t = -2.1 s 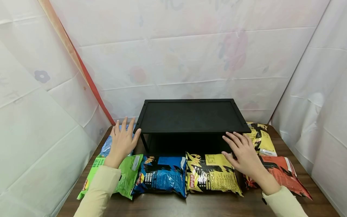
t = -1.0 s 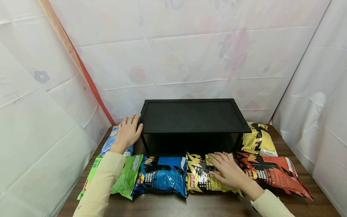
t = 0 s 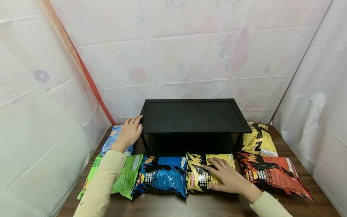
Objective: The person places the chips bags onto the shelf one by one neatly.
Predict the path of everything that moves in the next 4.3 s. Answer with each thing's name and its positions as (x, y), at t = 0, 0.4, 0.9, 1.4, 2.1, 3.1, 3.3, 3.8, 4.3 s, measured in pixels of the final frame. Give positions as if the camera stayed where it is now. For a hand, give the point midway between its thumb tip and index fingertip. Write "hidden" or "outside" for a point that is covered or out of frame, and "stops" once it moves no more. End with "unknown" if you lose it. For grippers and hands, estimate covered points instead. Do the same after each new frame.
yellow and black chips bag: (213, 174) (213, 173) (213, 173) (213, 172) (214, 170) (215, 171) (216, 171) (216, 170) (216, 166)
right hand: (201, 176) (203, 181) (205, 181) (205, 178) (207, 173) (208, 167) (207, 166) (209, 163) (210, 157)

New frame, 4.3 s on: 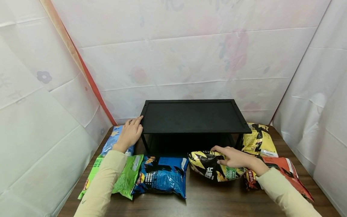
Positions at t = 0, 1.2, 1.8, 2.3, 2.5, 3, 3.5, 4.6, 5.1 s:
yellow and black chips bag: (216, 166) (215, 158) (215, 157) (215, 156) (215, 157) (215, 161) (215, 164) (216, 166) (216, 167)
right hand: (209, 157) (210, 149) (210, 155) (212, 157) (212, 156) (213, 154) (212, 155) (215, 157) (216, 162)

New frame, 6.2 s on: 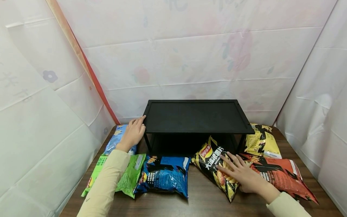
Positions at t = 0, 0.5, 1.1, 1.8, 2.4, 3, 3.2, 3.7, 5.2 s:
yellow and black chips bag: (219, 168) (219, 167) (218, 167) (218, 166) (218, 166) (217, 165) (217, 164) (216, 162) (200, 169)
right hand: (224, 175) (222, 177) (220, 181) (221, 175) (220, 173) (219, 173) (220, 172) (219, 170) (201, 174)

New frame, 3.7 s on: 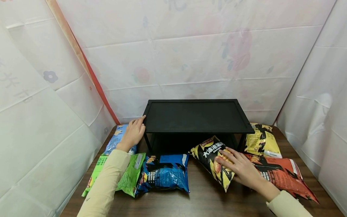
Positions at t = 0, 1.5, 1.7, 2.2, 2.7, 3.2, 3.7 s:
yellow and black chips bag: (216, 161) (200, 168) (199, 168) (198, 168) (197, 162) (201, 149) (211, 131)
right hand: (219, 169) (201, 173) (199, 174) (198, 179) (200, 172) (204, 157) (215, 139)

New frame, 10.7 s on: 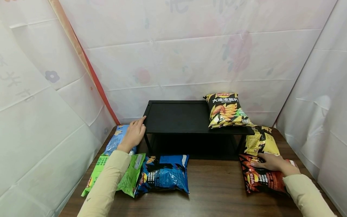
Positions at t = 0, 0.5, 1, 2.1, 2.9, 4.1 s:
red chips bag: (273, 175) (273, 176) (272, 175) (267, 163) (265, 156) (264, 157)
right hand: (252, 160) (252, 160) (251, 159) (250, 152) (250, 148) (251, 146)

